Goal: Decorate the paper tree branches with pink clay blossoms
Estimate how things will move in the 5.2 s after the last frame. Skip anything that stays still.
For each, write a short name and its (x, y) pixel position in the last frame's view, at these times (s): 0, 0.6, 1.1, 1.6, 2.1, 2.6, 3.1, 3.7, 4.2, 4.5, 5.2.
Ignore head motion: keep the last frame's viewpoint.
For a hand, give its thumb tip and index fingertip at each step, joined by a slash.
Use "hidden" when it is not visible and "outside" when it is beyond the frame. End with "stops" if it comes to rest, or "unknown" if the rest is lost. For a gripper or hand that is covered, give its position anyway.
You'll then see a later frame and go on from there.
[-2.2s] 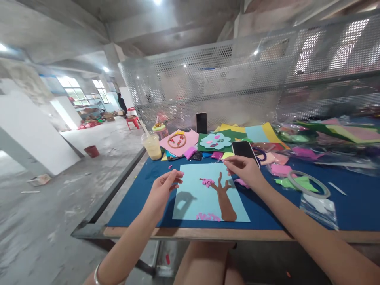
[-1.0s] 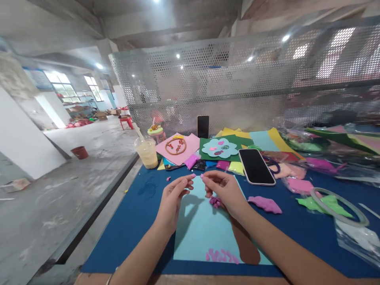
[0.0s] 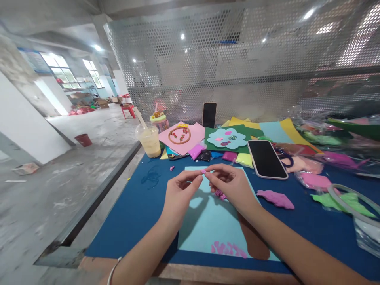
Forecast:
small pink clay petal: (204, 172) (203, 175) (204, 174) (206, 172) (205, 172) (206, 172) hidden hidden hidden hidden (259, 160)
left hand: (204, 176)/(205, 174) (204, 176)/(203, 176) (202, 177)/(203, 178) (204, 178)/(207, 176) (204, 177)/(204, 173) (205, 179)/(205, 175) (243, 191)/(247, 190) (255, 190)/(255, 194) (259, 187)/(262, 194) (258, 167)/(252, 172) (256, 176)/(259, 161)
right hand: (205, 174)/(204, 174) (204, 178)/(205, 178) (204, 177)/(206, 178) (206, 177)/(206, 175) (205, 178)/(206, 177) (206, 177)/(206, 175) (267, 150)/(264, 151) (262, 158)/(256, 158) (257, 161)/(252, 161) (258, 162)/(253, 160) (262, 162)/(257, 162)

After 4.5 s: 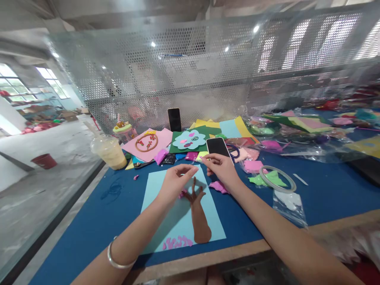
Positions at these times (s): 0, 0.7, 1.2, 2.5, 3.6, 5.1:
left hand: (198, 167)/(198, 172) (194, 175)/(200, 161) (200, 178)/(202, 161) (193, 177)/(199, 166) (194, 181)/(196, 163) (204, 175)/(203, 183)

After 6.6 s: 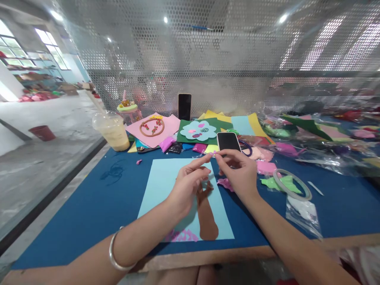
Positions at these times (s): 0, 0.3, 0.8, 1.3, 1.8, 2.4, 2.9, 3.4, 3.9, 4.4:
small pink clay petal: (213, 154) (213, 155) (211, 155) (211, 157) (212, 156) (213, 156) (211, 157) (207, 160) stops
left hand: (213, 172)/(213, 155) (213, 171)/(214, 156) (211, 171)/(211, 156) (210, 172)/(212, 157) (205, 170)/(216, 159) (212, 173)/(216, 157) (208, 165)/(212, 159) (208, 162)/(208, 161) (203, 163)/(207, 163) (204, 165)/(208, 164)
right hand: (217, 157)/(217, 155) (216, 158)/(216, 156) (215, 161)/(213, 158) (211, 161)/(211, 157) (213, 162)/(212, 159) (214, 160)/(212, 157) (213, 161)/(212, 160) (210, 165)/(206, 162) (206, 169)/(205, 163) (207, 166)/(207, 164)

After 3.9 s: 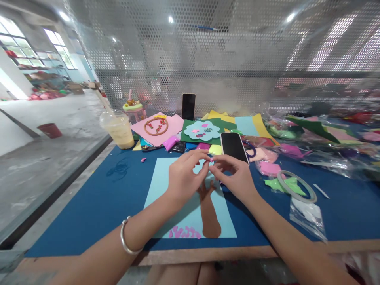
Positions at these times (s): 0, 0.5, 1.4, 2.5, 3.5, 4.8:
pink clay lump: (227, 183) (227, 183) (227, 183) (227, 183) (227, 183) (250, 178)
left hand: (207, 162)/(211, 162) (208, 164)/(212, 163) (207, 168)/(210, 168) (209, 163)/(213, 163) (208, 184)/(204, 188) (245, 175)/(239, 175)
right hand: (210, 168)/(209, 162) (211, 165)/(211, 163) (209, 168)/(209, 168) (212, 164)/(211, 164) (217, 157)/(217, 157) (242, 176)/(237, 173)

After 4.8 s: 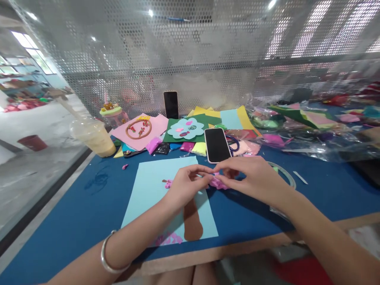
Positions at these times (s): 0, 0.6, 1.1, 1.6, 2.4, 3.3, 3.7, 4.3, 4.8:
pink clay lump: (218, 182) (219, 178) (218, 176) (219, 177) (219, 178) hidden hidden (208, 186) (208, 186)
left hand: (220, 177)/(217, 176) (224, 178)/(217, 177) (219, 172)/(216, 176) (223, 179)/(219, 180) (217, 199)/(218, 204) (167, 191)/(174, 192) (151, 186)/(159, 185) (153, 191)/(165, 187) (153, 191)/(164, 190)
right hand: (219, 177)/(214, 174) (219, 176)/(216, 175) (221, 174)/(214, 166) (219, 178)/(216, 178) (227, 175)/(224, 174) (167, 180)/(167, 181) (163, 186)/(165, 188) (167, 184)/(168, 188) (168, 182)/(167, 186)

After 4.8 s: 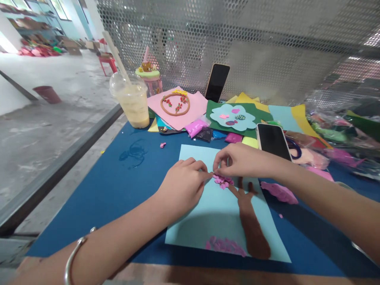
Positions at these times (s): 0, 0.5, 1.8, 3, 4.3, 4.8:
tiny pink clay bit: (281, 215) (281, 215) hidden (219, 180) (223, 181) (222, 175)
left hand: (202, 180)/(211, 181) (203, 181)/(212, 183) (203, 171)/(210, 174) (226, 186)/(223, 185) (243, 186)/(231, 182) (231, 177)/(226, 174)
right hand: (222, 174)/(219, 178) (219, 176)/(218, 179) (290, 216)/(279, 216) (232, 186)/(220, 190) (228, 189)/(223, 188) (229, 178)/(224, 180)

